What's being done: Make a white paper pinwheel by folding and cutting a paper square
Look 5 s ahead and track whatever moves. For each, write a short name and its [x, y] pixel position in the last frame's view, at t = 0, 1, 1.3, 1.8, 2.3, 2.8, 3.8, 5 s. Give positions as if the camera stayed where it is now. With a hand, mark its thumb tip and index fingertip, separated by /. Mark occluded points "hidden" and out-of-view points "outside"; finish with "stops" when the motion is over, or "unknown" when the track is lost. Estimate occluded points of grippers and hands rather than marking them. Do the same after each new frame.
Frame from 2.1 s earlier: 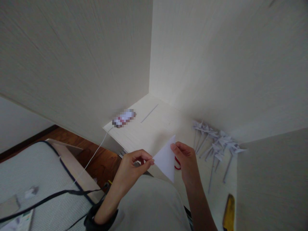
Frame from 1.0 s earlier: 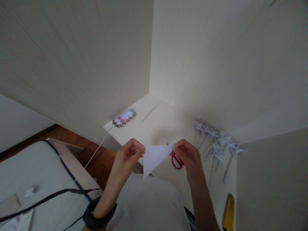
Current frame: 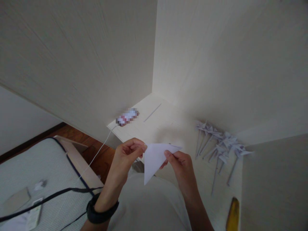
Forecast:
folded white paper: [156, 158] [155, 159] [155, 156] [154, 153] [153, 152] [150, 145] [160, 148] [153, 140]
left hand: [146, 146]/[144, 151] [147, 146]/[145, 155] [145, 146]/[146, 152] [141, 143]/[143, 148] [141, 142]/[142, 147] [136, 141]/[137, 145] [158, 164]/[151, 171] [155, 151]/[150, 158]
right hand: [165, 150]/[162, 167] [164, 154]/[160, 167] [154, 159]/[152, 164] [144, 167]/[142, 171] [144, 165]/[144, 172] [142, 167]/[144, 184] [154, 156]/[154, 171] [161, 152]/[159, 172]

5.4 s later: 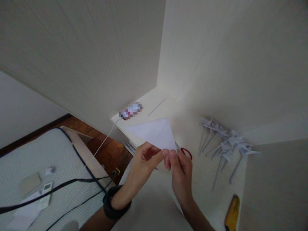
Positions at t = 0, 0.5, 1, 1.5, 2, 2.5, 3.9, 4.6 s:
folded white paper: [157, 133] [145, 128] [143, 127] [142, 127] [153, 134] [148, 142] [143, 122] [144, 122]
red-handled scissors: [183, 151] [180, 152] [175, 151] [187, 158] [186, 156] [184, 162] [171, 166] [173, 170]
left hand: [170, 150]/[163, 155] [161, 144]/[154, 146] [161, 146]/[155, 144] [162, 145]/[154, 143] [170, 155]/[168, 152] [153, 134]/[148, 133] [168, 142]/[168, 152] [166, 147]/[163, 152]
right hand: [171, 150]/[167, 171] [179, 150]/[181, 148] [172, 149]/[172, 148] [199, 167]/[175, 164] [168, 156]/[173, 157] [165, 164]/[170, 166] [170, 173]/[156, 166] [171, 176]/[161, 177]

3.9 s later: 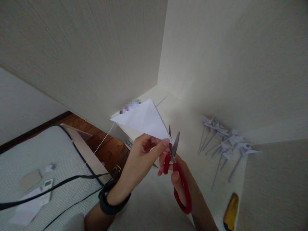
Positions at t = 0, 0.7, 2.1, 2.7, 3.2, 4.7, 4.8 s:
left hand: [170, 140]/[170, 150] [168, 145]/[165, 150] [165, 145]/[162, 149] [166, 145]/[163, 149] [165, 147]/[163, 151] [165, 145]/[162, 151] [164, 144]/[161, 151]
right hand: [173, 171]/[158, 164] [174, 174]/[163, 175] [170, 171]/[162, 174] [171, 170]/[163, 176] [170, 172]/[162, 177] [172, 178]/[165, 178] [172, 180]/[165, 178]

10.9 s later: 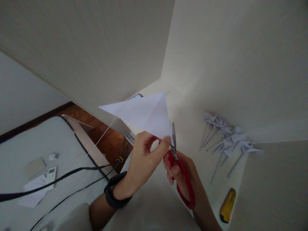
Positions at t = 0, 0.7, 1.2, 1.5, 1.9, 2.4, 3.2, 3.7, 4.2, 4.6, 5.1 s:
folded white paper: [146, 114] [146, 115] [144, 119] [144, 118] [144, 118] [145, 118] [143, 122] [144, 121] [145, 121] [143, 121] [142, 125]
left hand: [167, 136]/[168, 148] [165, 137]/[167, 148] [164, 136]/[164, 145] [164, 137]/[166, 146] [164, 136]/[164, 146] [164, 137]/[164, 146] [163, 136]/[157, 132] [163, 135]/[159, 133] [165, 135]/[161, 136] [165, 134]/[157, 134] [161, 134]/[155, 130]
right hand: [174, 170]/[169, 173] [172, 168]/[168, 173] [170, 170]/[171, 175] [164, 165]/[172, 175] [164, 163]/[173, 175] [166, 163]/[170, 174] [168, 170]/[169, 177] [165, 167]/[171, 179] [164, 165]/[170, 177] [161, 167]/[169, 176] [161, 170]/[168, 177]

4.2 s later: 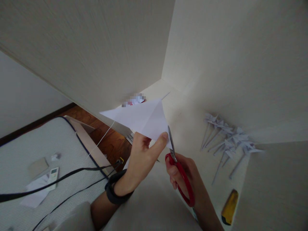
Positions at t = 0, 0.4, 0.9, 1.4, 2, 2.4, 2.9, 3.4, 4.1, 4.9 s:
folded white paper: [145, 119] [143, 119] [142, 123] [143, 123] [142, 122] [143, 123] [146, 123] [145, 124] [144, 127] [146, 130]
left hand: [165, 132]/[161, 133] [164, 132]/[157, 132] [161, 132]/[155, 128] [162, 132]/[155, 129] [162, 131]/[156, 126] [163, 132]/[157, 128] [165, 135]/[157, 129] [165, 134]/[156, 129] [162, 133]/[157, 131] [163, 133]/[159, 135]
right hand: [164, 162]/[170, 175] [161, 164]/[169, 174] [161, 167]/[168, 175] [162, 171]/[169, 178] [159, 166]/[168, 177] [161, 169]/[167, 176] [163, 166]/[170, 176] [160, 165]/[170, 175] [159, 166]/[170, 175] [165, 167]/[170, 175]

